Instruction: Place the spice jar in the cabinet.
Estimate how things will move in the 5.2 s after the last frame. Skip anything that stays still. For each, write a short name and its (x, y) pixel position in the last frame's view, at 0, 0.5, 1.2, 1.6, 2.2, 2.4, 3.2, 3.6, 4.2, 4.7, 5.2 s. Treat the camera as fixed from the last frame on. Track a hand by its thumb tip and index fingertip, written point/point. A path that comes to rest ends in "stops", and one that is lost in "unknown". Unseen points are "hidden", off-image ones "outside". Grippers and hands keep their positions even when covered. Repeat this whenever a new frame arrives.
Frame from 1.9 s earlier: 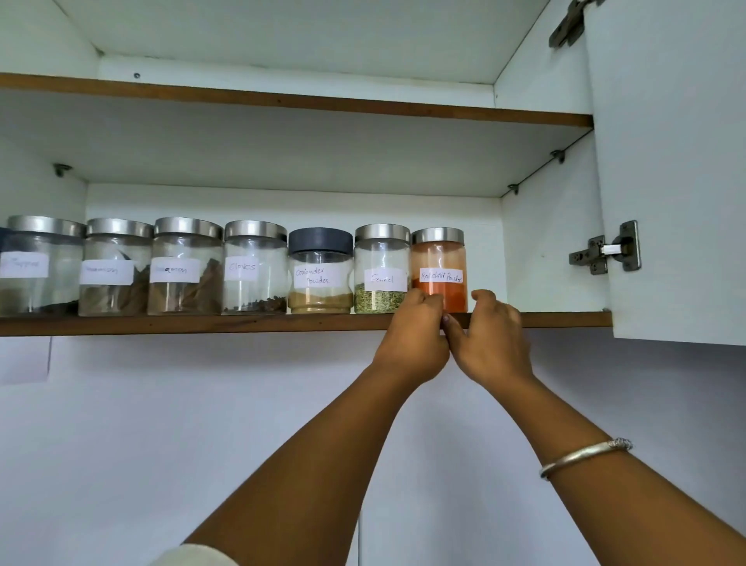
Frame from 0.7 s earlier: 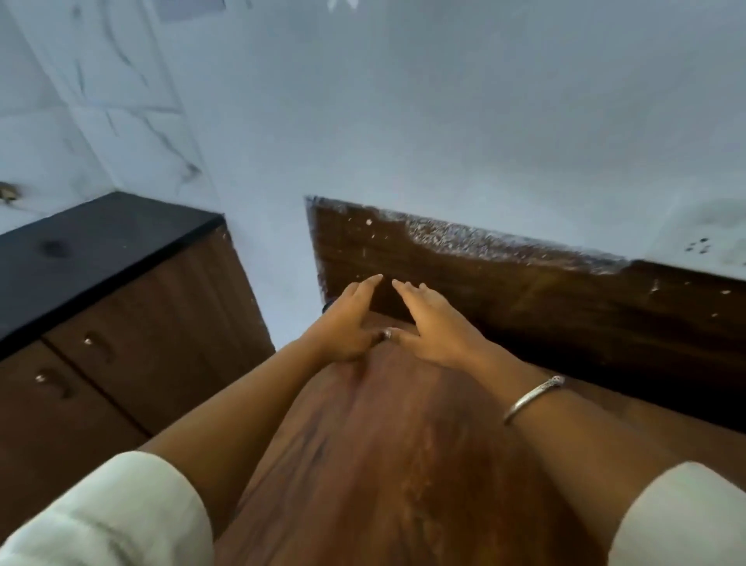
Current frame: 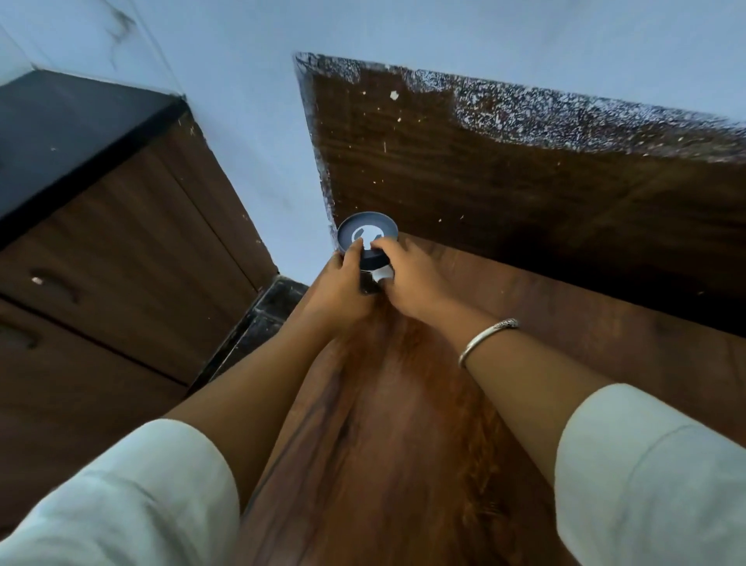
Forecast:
black pepper jar with dark lid: (368, 251) (410, 272) outside hidden hidden hidden hidden hidden hidden hidden hidden
left hand: (377, 286)/(358, 232) (405, 295)/(383, 252) outside unknown
right hand: (380, 275)/(372, 239) (424, 275)/(426, 264) outside unknown

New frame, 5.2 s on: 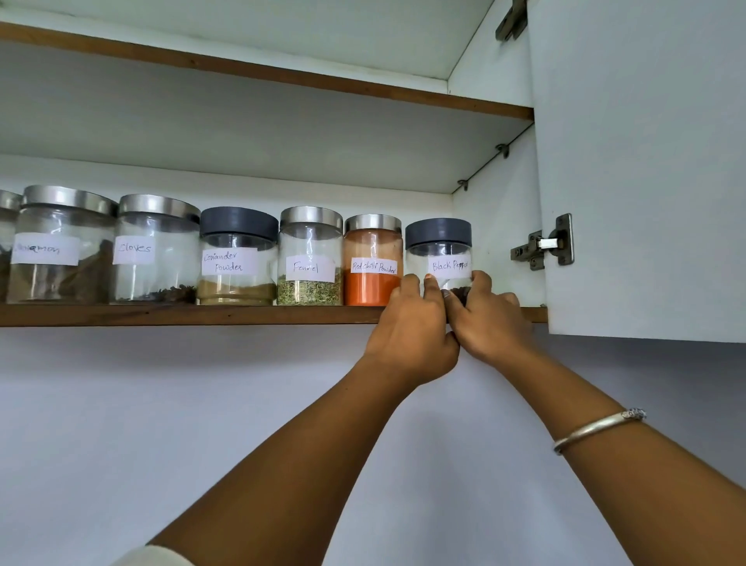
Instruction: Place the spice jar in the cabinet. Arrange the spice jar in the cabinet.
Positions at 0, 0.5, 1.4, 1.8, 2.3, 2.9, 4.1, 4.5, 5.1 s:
black pepper jar with steel lid: outside outside outside outside outside outside hidden (37, 273) (50, 285)
left hand: (454, 323)/(433, 266) (449, 355)/(442, 303) outside outside outside outside unknown
right hand: (447, 287)/(469, 279) (438, 313)/(478, 277) outside/(45, 263) outside outside outside unknown

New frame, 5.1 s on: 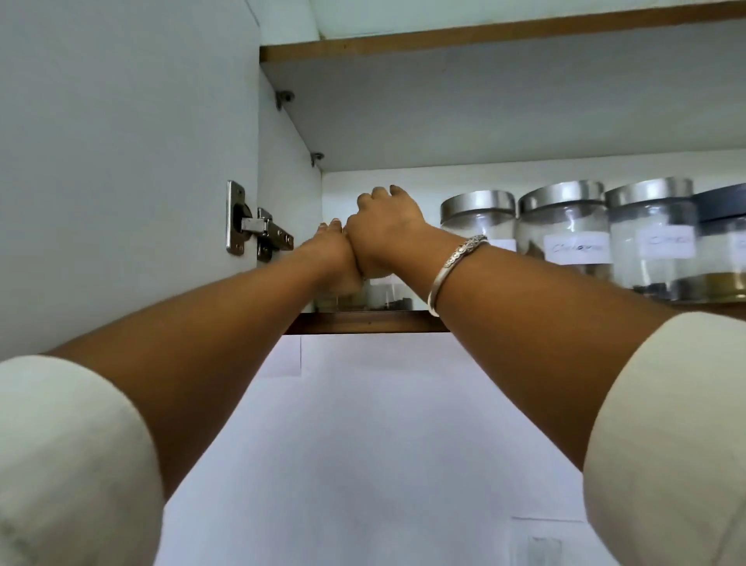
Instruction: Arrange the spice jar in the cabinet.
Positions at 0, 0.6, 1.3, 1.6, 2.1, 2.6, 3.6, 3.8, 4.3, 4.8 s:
cinnamon jar with steel lid: (479, 228) (483, 253) (454, 267) (446, 272) (439, 274) (441, 277) (443, 260) stops
cinnamon jar with steel lid: (565, 233) (565, 249) (522, 265) (506, 269) (493, 273) (490, 275) hidden hidden (481, 251) (481, 251)
cloves jar with steel lid: (653, 237) (653, 237) (653, 237) (653, 237) (653, 237) (653, 237) (659, 247) (649, 247) (606, 262) (558, 272)
coriander powder jar with dark lid: (723, 242) (723, 242) (723, 242) (723, 242) (723, 242) (723, 242) (739, 253) (735, 251) (649, 264) (605, 269)
left hand: (354, 275)/(356, 250) (516, 194)/(500, 178) (464, 216)/(464, 222) (463, 244)/(448, 246) (439, 246)/(446, 242) (456, 254)/(458, 217) (687, 199)/(658, 193) (663, 196)/(651, 183) (578, 219)/(594, 225) (565, 246)/(554, 246)
right hand: (361, 252)/(349, 216) (540, 197)/(564, 198) (515, 219)/(531, 218) (492, 234)/(499, 228) (479, 248)/(496, 252) (478, 256)/(475, 229) (697, 174)/outside (745, 181)/outside (659, 212)/(660, 211) (610, 237)/(630, 237)

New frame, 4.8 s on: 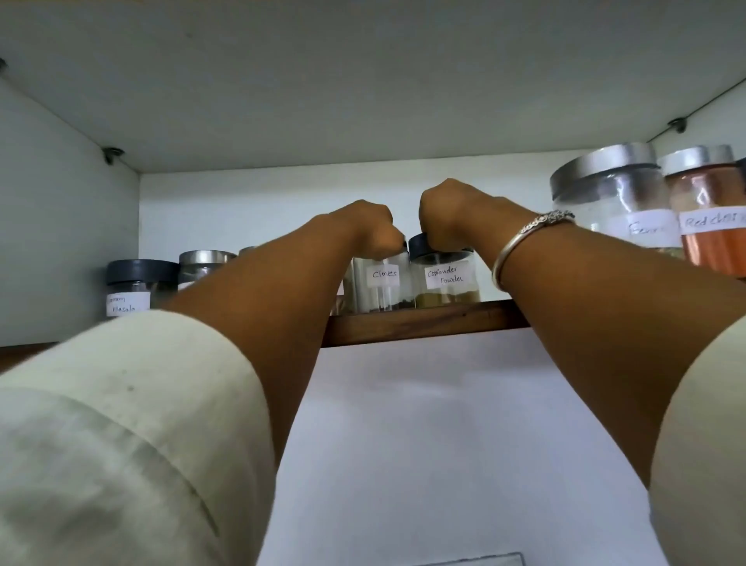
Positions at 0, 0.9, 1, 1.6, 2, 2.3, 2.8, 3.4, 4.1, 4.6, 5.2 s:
fennel jar with steel lid: (618, 204) (618, 204) (618, 204) (618, 204) (618, 204) (624, 230) (579, 242) (528, 265) (506, 269) (520, 246) (520, 246)
red chilli powder jar: (708, 210) (708, 210) (708, 210) (708, 210) (708, 210) (729, 219) (674, 232) (612, 256) (562, 265) (564, 259) (564, 259)
left hand: (385, 247)/(383, 248) (395, 255)/(394, 199) (394, 265)/(396, 200) (575, 240)/(539, 158) (711, 206)/(661, 122) (658, 193)/(637, 126) (581, 176)/(565, 189) (515, 224)/(515, 219) (500, 247)/(489, 238) (609, 247)/(583, 243) (642, 254)/(625, 288)
right hand: (434, 235)/(445, 234) (415, 262)/(403, 231) (422, 265)/(408, 228) (547, 153)/(556, 107) (718, 158)/(693, 123) (729, 178)/(693, 141) (679, 191)/(650, 188) (599, 223)/(598, 223) (573, 255)/(553, 248) (593, 204)/(585, 181) outside/(744, 163)

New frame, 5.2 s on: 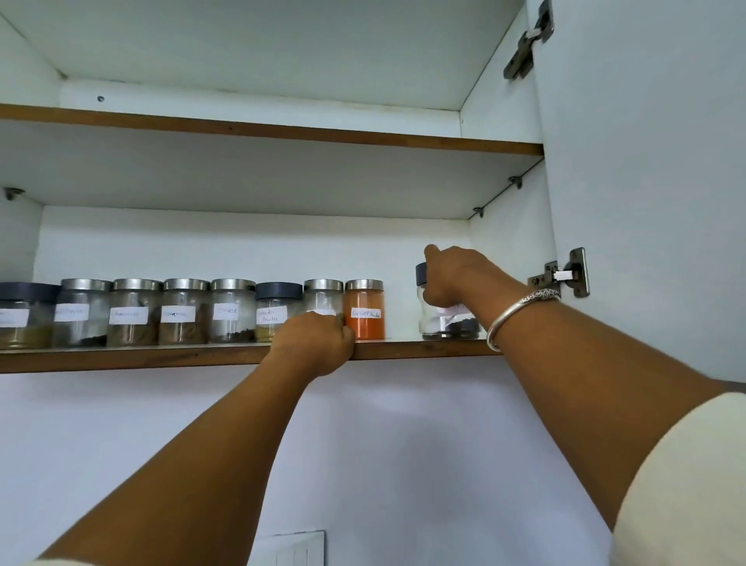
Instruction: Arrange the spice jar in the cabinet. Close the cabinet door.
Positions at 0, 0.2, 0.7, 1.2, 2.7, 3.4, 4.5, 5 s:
black pepper jar with dark lid: (448, 303) (427, 305) (402, 313) stops
left hand: (345, 321)/(333, 341) (345, 324)/(329, 343) (343, 316)/(329, 340) (343, 314)/(327, 340) (320, 395)/(300, 332) unknown
right hand: (432, 286)/(436, 264) (412, 295)/(424, 259) (407, 292)/(408, 293) (410, 301)/(405, 287) (341, 392)/(382, 331) unknown

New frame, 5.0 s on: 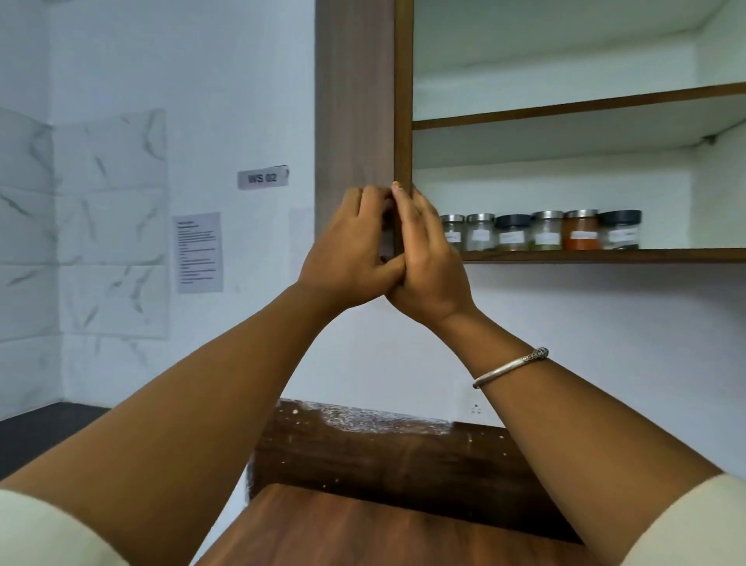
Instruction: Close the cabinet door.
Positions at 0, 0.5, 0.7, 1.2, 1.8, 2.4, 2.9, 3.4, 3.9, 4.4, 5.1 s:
wood-grain cabinet door with white inside: (364, 131) (409, 140) (414, 145) (423, 161) (453, 172) stops
wood-grain cabinet door with white inside: outside outside outside outside outside outside outside outside outside outside (674, 100)
left hand: (413, 247)/(396, 195) (526, 249)/(525, 197) (535, 249)/(524, 204) (534, 254)/(525, 220) (531, 261)/(522, 224) (587, 318)/(583, 256) outside outside outside outside (593, 267)/(578, 213)
right hand: (381, 250)/(397, 189) (496, 256)/(519, 213) (505, 263)/(533, 218) (513, 269)/(531, 236) (506, 280)/(530, 238) (574, 308)/(604, 248) outside outside outside outside (575, 272)/(604, 234)

